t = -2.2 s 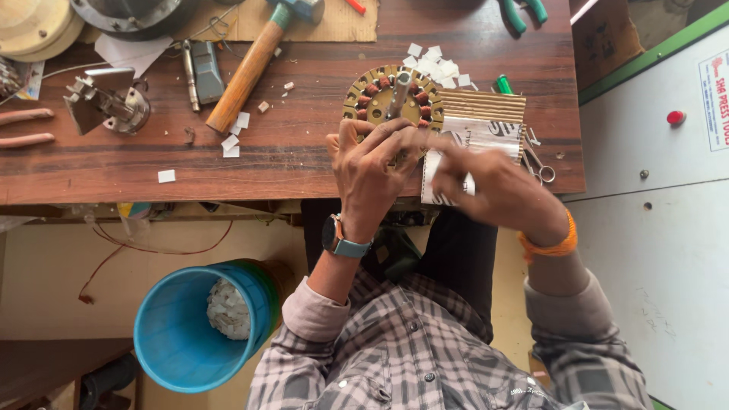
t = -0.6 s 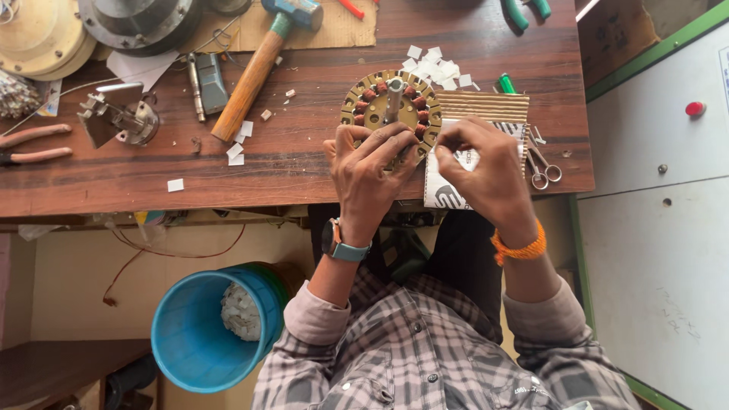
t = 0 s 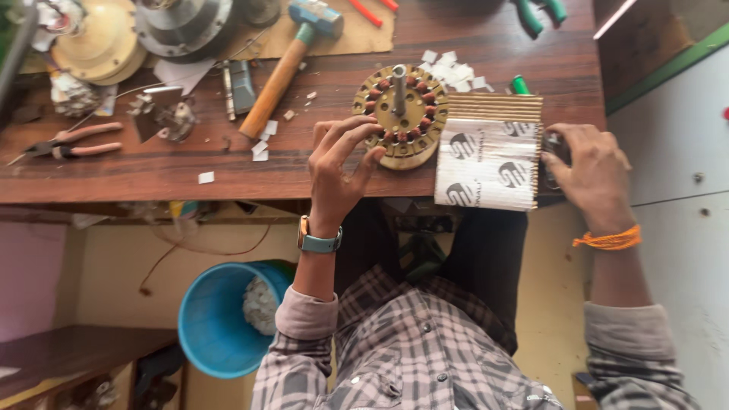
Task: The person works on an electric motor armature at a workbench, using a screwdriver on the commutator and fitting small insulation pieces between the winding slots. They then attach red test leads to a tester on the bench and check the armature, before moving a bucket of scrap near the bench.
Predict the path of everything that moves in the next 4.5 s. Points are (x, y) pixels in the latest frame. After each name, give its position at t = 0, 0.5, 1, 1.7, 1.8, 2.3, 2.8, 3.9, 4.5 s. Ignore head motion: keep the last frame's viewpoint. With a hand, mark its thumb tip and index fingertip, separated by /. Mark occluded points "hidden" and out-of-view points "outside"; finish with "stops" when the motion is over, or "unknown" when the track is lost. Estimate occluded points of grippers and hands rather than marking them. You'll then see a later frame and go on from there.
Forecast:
metal scissors: (552, 148) (610, 162) (492, 283) (421, 204) (419, 206) (392, 187) (396, 191) (438, 203) (425, 186)
left hand: (383, 146)/(378, 126) (369, 176)/(371, 169) (391, 187)/(402, 191) (393, 201)/(401, 207) (392, 202)/(398, 207) (384, 203)/(390, 211) (383, 208)/(388, 214) (404, 188)/(422, 173) (411, 199)/(420, 203)
right hand: (546, 157)/(555, 130) (643, 192)/(647, 190) (503, 272)/(488, 275) (429, 205)/(422, 192) (432, 208)/(420, 194) (415, 194)/(402, 179) (413, 205)/(404, 190) (426, 204)/(425, 192) (441, 190)/(430, 176)

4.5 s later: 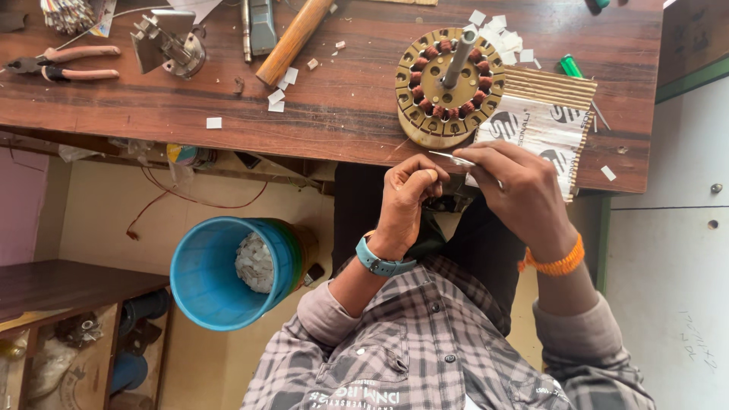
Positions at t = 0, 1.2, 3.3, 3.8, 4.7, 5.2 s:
metal scissors: (458, 161) (441, 181) hidden hidden hidden hidden
stack of plastic buckets with blue top: (233, 272) (233, 272) (233, 272) (233, 272) (233, 272) (186, 312)
left hand: (431, 173)/(441, 179) (416, 183)/(425, 188) (322, 316)/(322, 316) (314, 273)/(316, 272) (288, 284)/(287, 281) (258, 291)/(214, 290)
right hand: (470, 168)/(462, 151) (448, 182)/(438, 167) unknown

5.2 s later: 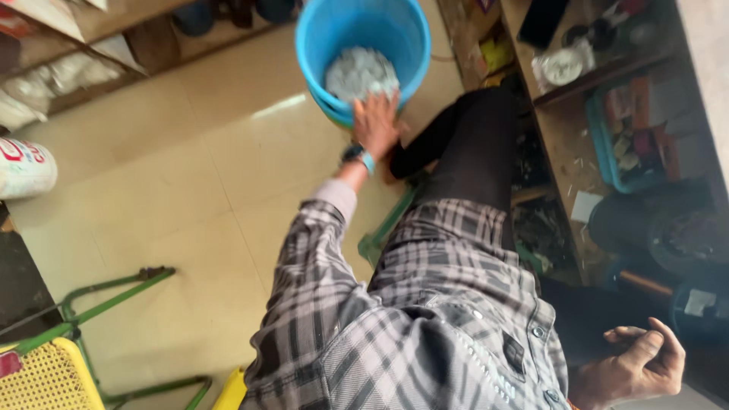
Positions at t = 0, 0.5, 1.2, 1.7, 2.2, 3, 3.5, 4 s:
stack of plastic buckets with blue top: (362, 55) (325, 62) (312, 9) (310, 2) outside outside outside outside
small brush with red and black handle: (375, 148) (375, 148) (375, 148) (375, 148) (375, 148) (407, 99) hidden hidden
left hand: (412, 121)/(400, 74) (292, 60)/(307, 52) (311, 77)/(318, 54) (341, 55)/(318, 47) unknown
right hand: (650, 338)/(640, 328) (592, 312)/(585, 307) (534, 233)/(531, 222) (543, 222)/(538, 217) (399, 106)/(401, 114) (402, 63)/(404, 59) unknown

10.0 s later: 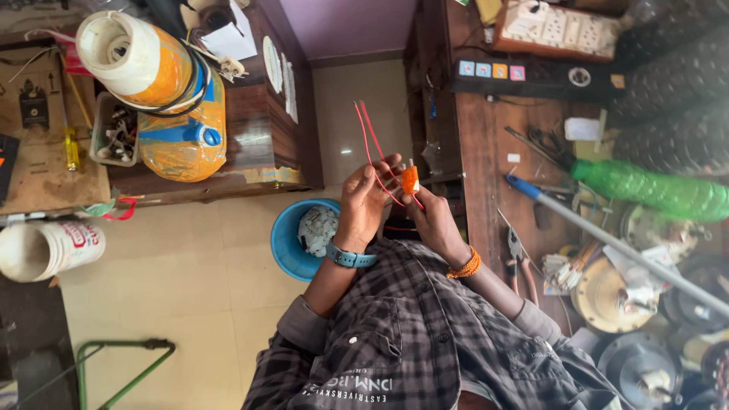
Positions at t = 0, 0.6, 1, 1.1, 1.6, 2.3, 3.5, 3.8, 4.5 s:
red test lead wire with orange plug: (387, 188) (395, 165) (381, 176) (380, 181) (371, 181) (393, 181) outside outside outside
left hand: (367, 171)/(382, 168) (360, 121)/(361, 108) (336, 132)/(344, 128) (320, 134)/(331, 131) (313, 148)/(320, 142) (382, 144)/(388, 142) outside outside outside
right hand: (405, 197)/(404, 194) (582, 40)/(589, 21) (567, 14)/(576, 17) (568, 12)/(579, 14) (562, 14)/(573, 4) (489, 159)/(485, 146) outside outside outside

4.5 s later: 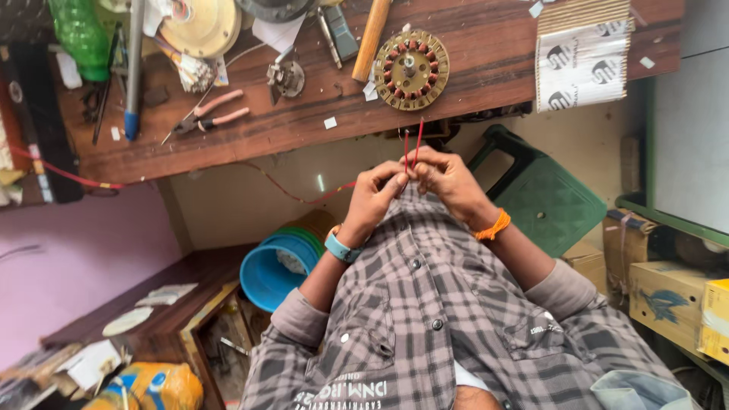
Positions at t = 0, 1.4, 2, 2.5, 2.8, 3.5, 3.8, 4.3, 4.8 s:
left hand: (407, 175)/(414, 176) (393, 153)/(389, 140) (392, 156)/(388, 145) (395, 150)/(393, 140) stops
right hand: (418, 167)/(406, 167) (494, 129)/(499, 120) (429, 131)/(427, 125) (429, 129)/(428, 123) (429, 129)/(429, 123) (430, 130)/(430, 124) (429, 129)/(429, 123) (433, 134)/(431, 128) (431, 128)/(431, 121)

